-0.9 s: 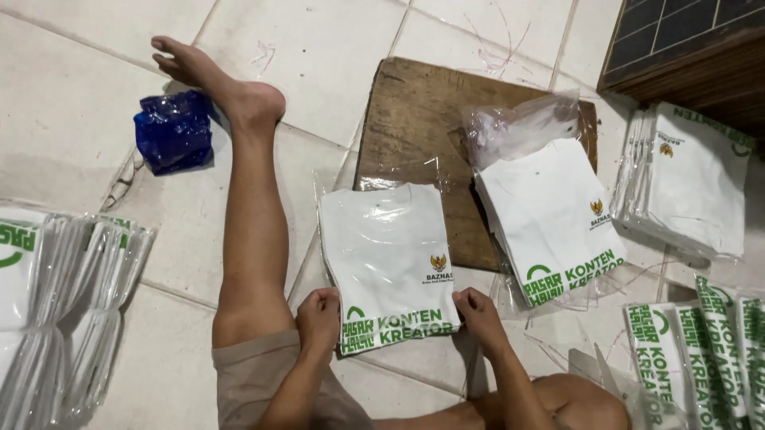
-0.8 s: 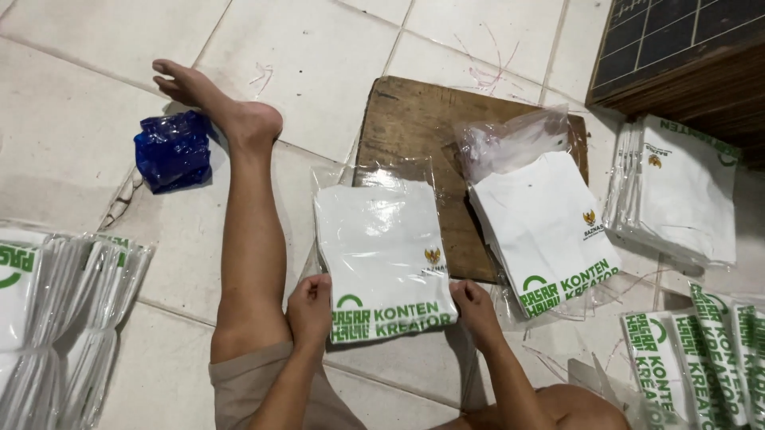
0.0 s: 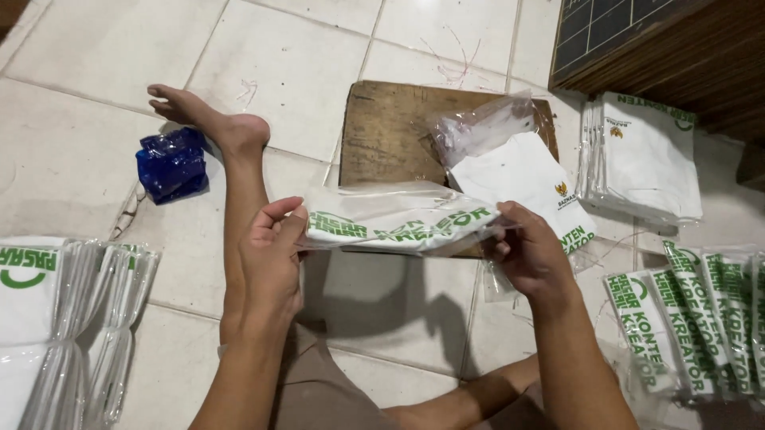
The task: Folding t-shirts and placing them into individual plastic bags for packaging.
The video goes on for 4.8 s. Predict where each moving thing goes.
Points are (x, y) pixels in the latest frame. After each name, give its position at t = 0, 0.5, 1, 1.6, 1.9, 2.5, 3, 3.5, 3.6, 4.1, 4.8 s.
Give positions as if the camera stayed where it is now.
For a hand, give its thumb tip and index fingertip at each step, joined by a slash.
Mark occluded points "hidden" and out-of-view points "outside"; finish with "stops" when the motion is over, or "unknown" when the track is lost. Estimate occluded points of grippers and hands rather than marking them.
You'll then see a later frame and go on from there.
white folded t-shirt in clear plastic bag: (400, 227) (387, 270) (380, 279) (370, 268) (365, 265) (368, 266) (379, 276) (378, 272) stops
left hand: (303, 208)/(298, 198) (324, 244)/(309, 238) (310, 219)/(307, 222) (310, 208)/(314, 208) (304, 208)/(310, 202) (308, 210)/(316, 208) (315, 211)/(316, 210) (315, 204)/(317, 204) (315, 204)/(317, 203) (313, 211)/(314, 201) (314, 240)/(321, 230)
right hand: (496, 201)/(497, 213) (438, 242)/(447, 233) (426, 203)/(428, 209) (329, 200)/(331, 198) (316, 202)/(321, 203) unknown

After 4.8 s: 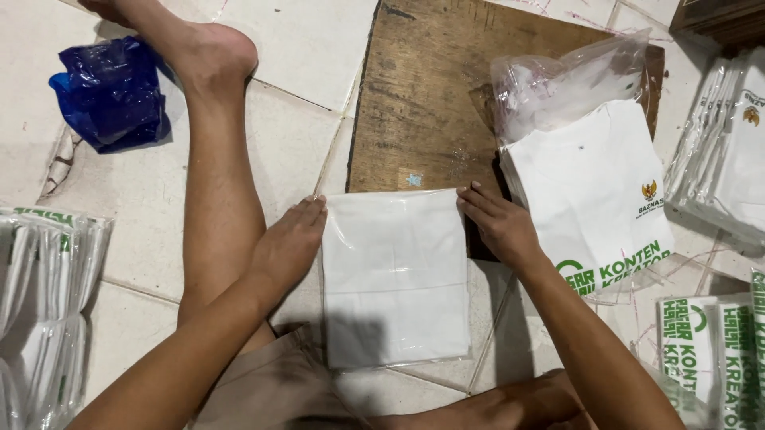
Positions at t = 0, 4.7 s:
left hand: (313, 231)/(324, 216) (29, 167)/outside
right hand: (470, 210)/(460, 207) (142, 347)/(98, 253)

